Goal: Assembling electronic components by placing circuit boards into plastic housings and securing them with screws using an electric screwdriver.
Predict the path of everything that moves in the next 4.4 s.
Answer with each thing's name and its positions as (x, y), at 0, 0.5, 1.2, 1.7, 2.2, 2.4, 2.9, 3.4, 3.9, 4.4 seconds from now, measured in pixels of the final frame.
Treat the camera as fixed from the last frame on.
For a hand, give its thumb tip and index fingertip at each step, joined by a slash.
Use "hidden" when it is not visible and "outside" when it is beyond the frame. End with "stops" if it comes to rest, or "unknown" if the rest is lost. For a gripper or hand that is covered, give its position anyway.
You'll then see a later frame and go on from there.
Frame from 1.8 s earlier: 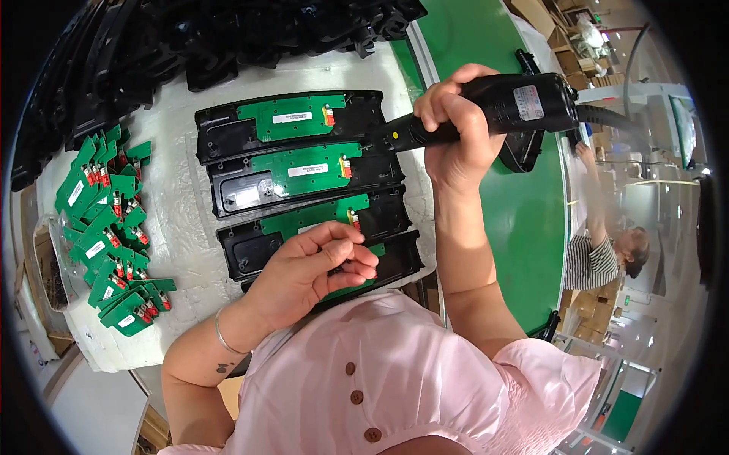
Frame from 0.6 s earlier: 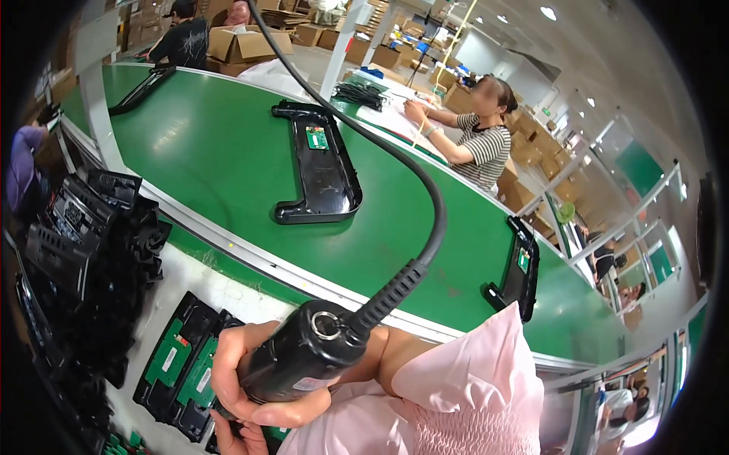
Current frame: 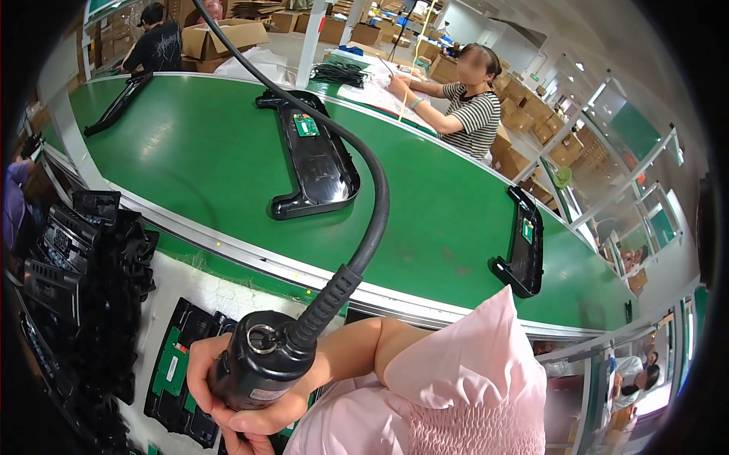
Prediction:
black electric screwdriver: (256, 364) (259, 378) (269, 375) (279, 384) (295, 336) (282, 331) (242, 324) (223, 333) (186, 366) (184, 375)
handful of small black screws: hidden hidden hidden hidden (248, 420) (250, 419) (238, 428) (222, 429) (206, 428) (206, 425)
left hand: (208, 399)/(214, 388) (213, 417)/(214, 406) (222, 418)/(224, 401) (244, 404)/(238, 389) (219, 413)/(222, 394) (234, 414)/(236, 389) (217, 410)/(228, 406) (221, 415)/(219, 404) (182, 418)/(180, 404) (183, 413)/(180, 399)
right hand: (239, 423)/(212, 398) (231, 434)/(205, 405) (237, 427)/(202, 397) (243, 429)/(230, 416) (254, 399)/(222, 367) (244, 383)/(221, 354) (217, 380)/(193, 350) (199, 385)/(178, 355) (179, 373)/(153, 350) (187, 395)/(169, 380)

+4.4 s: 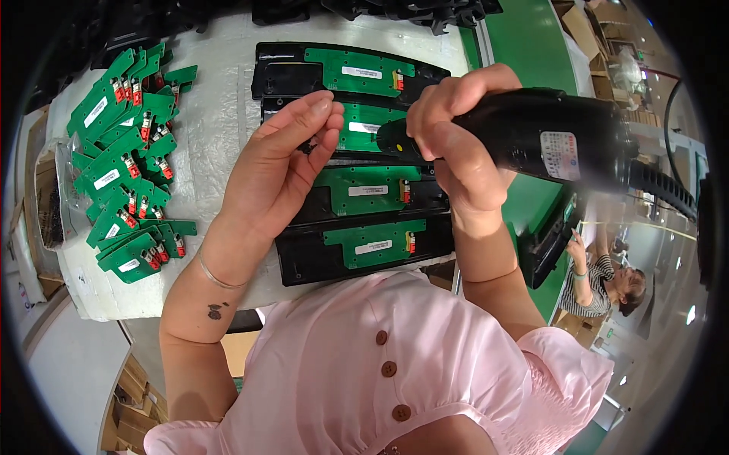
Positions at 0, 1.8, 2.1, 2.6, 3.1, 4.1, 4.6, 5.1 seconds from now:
black electric screwdriver: (507, 134) (482, 106) (496, 103) (573, 230) (558, 215) (498, 88) (484, 72) (565, 183)
handful of small black screws: (308, 146) hidden hidden (360, 194) (343, 186) (375, 202) (362, 204) (357, 200)
left hand: (315, 105)/(329, 94) (416, 211)/(424, 215) (396, 186)/(409, 186) (360, 154)/(376, 161) (342, 138)/(362, 150) (379, 165)/(409, 171) (382, 163)/(403, 171) (362, 155)/(375, 158)
right hand: (436, 125)/(460, 95) (427, 108)/(433, 64) (434, 110)/(452, 70) (593, 288)/(645, 234) (596, 281)/(643, 221) (462, 74)/(479, 35) (424, 68)/(444, 40) (618, 242)/(656, 194)

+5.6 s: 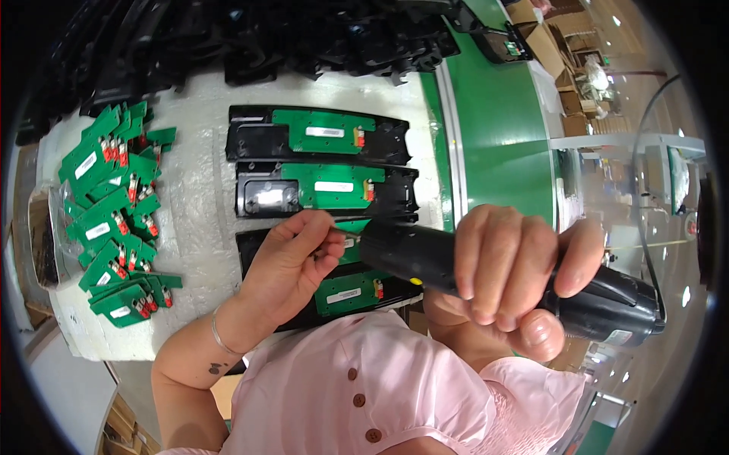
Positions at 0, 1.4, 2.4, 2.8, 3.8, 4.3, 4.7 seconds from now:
black electric screwdriver: (507, 276) (431, 119) (483, 190) (491, 224) (372, 102) (412, 121) (522, 323)
handful of small black screws: (318, 254) hidden (295, 231) (304, 236) (344, 260) (349, 277) (353, 288)
left hand: (315, 216)/(328, 222) (346, 232)/(358, 230) (291, 181)/(328, 190) (300, 192)/(320, 199) (349, 227)/(373, 233) (345, 223)/(361, 230) (343, 234)/(357, 235)
right hand: (530, 326)/(575, 277) (385, 114)/(391, 79) (532, 190)/(553, 119) (542, 245)/(587, 177) (321, 114)/(315, 77) (368, 128)/(367, 73) (547, 368)/(590, 334)

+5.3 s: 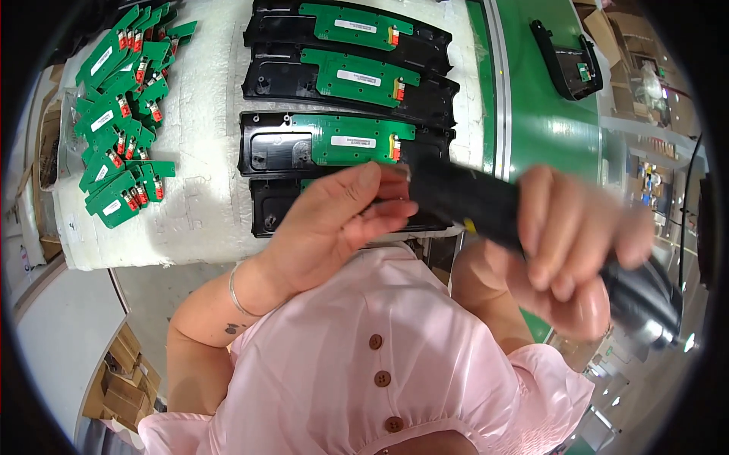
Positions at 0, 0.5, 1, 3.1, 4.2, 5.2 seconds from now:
black electric screwdriver: (541, 233) (522, 120) (517, 115) (409, 34) (568, 217) (587, 185)
left hand: (360, 165)/(395, 176) (377, 194)/(399, 203) (378, 192)/(392, 189) (356, 183)/(371, 188) (386, 130)/(421, 166) (381, 149)/(377, 170)
right hand: (569, 284)/(625, 244) (490, 109)/(495, 59) (450, 106)/(466, 72) (382, 40)/(385, 41) (552, 207)/(562, 171) (573, 188)/(580, 156)

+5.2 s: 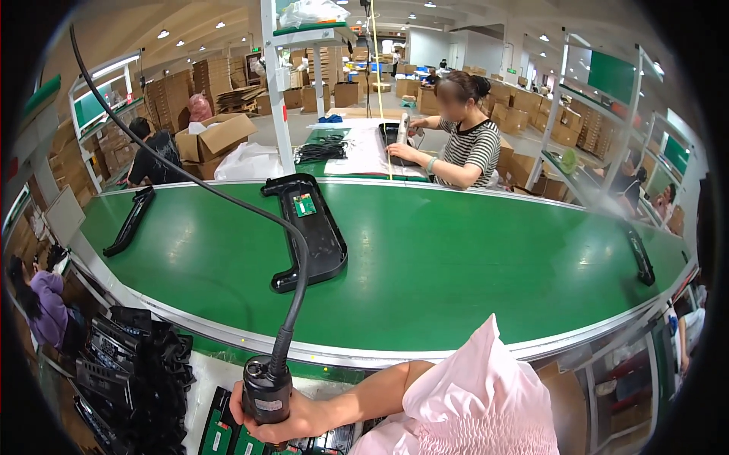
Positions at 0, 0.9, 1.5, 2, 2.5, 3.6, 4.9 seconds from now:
black electric screwdriver: (267, 392) (295, 367) (297, 362) (271, 393) (230, 421) (255, 450) outside
left hand: outside (281, 453)/(287, 451) outside/(275, 454) outside outside outside outside/(280, 444)
right hand: (259, 436)/(244, 418) (276, 412)/(257, 392) (280, 405)/(259, 385) (264, 436)/(246, 419) (230, 433)/(207, 417) outside/(233, 449) outside

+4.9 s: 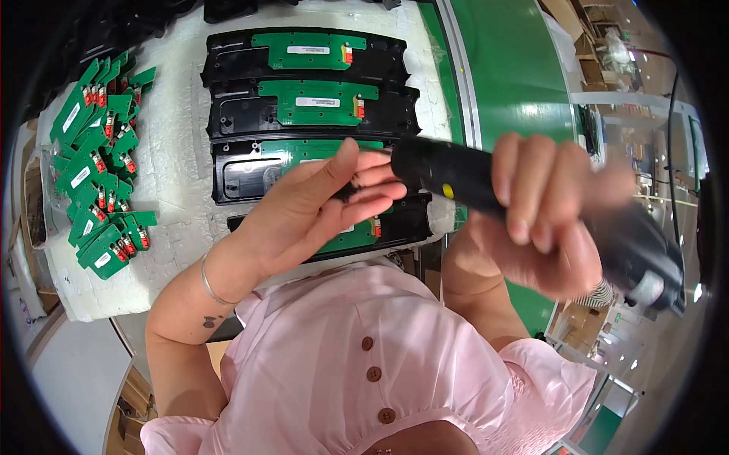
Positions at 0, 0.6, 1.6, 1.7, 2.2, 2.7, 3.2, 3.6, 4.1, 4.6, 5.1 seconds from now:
black electric screwdriver: (535, 205) (515, 132) (523, 271) (509, 260) (458, 175) (450, 181) (466, 306) (400, 167) (381, 190) (476, 266) (460, 298)
handful of small black screws: (347, 190) hidden (340, 244) (343, 238) hidden hidden hidden (312, 266) (308, 255) (304, 243) (300, 229)
left hand: (351, 142)/(389, 161) (379, 205)/(389, 209) (336, 201)/(363, 203) (337, 203)/(378, 206) (338, 236)/(358, 241) (320, 232)/(336, 219) (303, 217)/(325, 217) (304, 234)/(342, 227) (289, 221)/(315, 223) (283, 196)/(302, 188) (289, 192)/(305, 194)
right hand: (562, 243)/(610, 208) (483, 121)/(486, 85) (568, 345)/(616, 303) (533, 314)/(596, 272) (392, 174)/(399, 113) (385, 194)/(404, 144) (486, 417)/(564, 375) (349, 168)/(331, 88) (285, 200)/(307, 155) (547, 343)/(623, 277) (504, 377)/(578, 344)

